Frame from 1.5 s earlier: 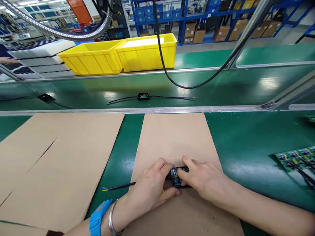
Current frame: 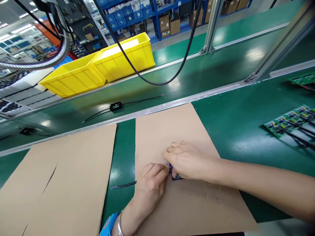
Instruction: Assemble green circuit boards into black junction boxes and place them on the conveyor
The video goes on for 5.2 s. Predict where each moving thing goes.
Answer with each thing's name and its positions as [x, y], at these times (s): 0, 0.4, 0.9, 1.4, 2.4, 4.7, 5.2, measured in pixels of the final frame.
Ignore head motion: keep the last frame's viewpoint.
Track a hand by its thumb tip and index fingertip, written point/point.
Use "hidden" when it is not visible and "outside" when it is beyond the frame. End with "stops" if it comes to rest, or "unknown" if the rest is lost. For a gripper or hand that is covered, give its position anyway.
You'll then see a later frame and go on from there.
black junction box with circuit board and cables: [174, 172] [182, 170] [183, 169] [182, 168] [179, 166] hidden hidden
left hand: [163, 173]/[171, 171] [176, 188]/[183, 180] [179, 179]/[188, 176] [176, 179]/[186, 179] [180, 186]/[191, 169] outside outside
right hand: [171, 170]/[171, 164] [190, 165]/[189, 157] [203, 162]/[201, 168] [204, 164]/[203, 175] [199, 164]/[199, 172] outside unknown

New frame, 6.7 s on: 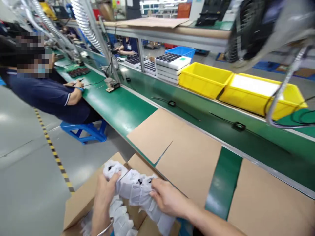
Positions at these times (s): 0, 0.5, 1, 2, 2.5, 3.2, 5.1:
white wrapping sheet bundling black boxes: [138, 190] [211, 156] [214, 156] [210, 157] [229, 156] [271, 149] [206, 141]
right hand: [154, 196]/[154, 196] [236, 168]/[233, 158] [237, 170]/[233, 166] [213, 150]/[211, 147] [260, 130]/[252, 132] outside [201, 136]/[199, 138]

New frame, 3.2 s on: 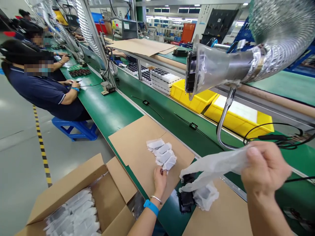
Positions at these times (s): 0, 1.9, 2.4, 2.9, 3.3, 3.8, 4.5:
white wrapping sheet bundling black boxes: [212, 167] [171, 153] [191, 141] [186, 150] [176, 163] [168, 160] [172, 150]
left hand: [166, 168]/[163, 165] [166, 164]/[158, 155] [170, 171]/[169, 165] [158, 155]/[156, 152] [153, 150]/[152, 148] [160, 157]/[153, 150] unknown
right hand: [247, 150]/[245, 158] [164, 148]/[163, 150] [199, 130]/[198, 126] [174, 139]/[175, 142] [164, 152]/[165, 149] [157, 138]/[154, 140] [155, 135]/[156, 133]

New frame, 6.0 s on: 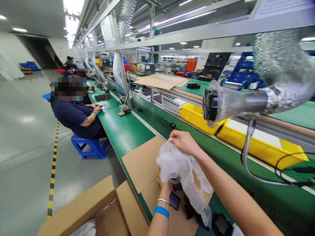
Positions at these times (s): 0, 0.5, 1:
white wrapping sheet bundling black boxes: [181, 170] [249, 179] outside
right hand: [170, 139]/[171, 141] [298, 170]/outside outside

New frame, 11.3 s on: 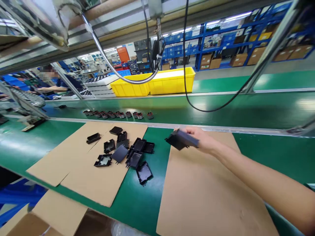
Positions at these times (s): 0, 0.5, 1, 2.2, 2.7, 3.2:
black plastic junction box: [187, 138] [231, 154] hidden [184, 182] [189, 177] [189, 177]
black plastic junction box: [176, 142] [209, 155] hidden [184, 164] [189, 163] [189, 163]
right hand: [180, 138]/[182, 141] [230, 152]/[218, 149] unknown

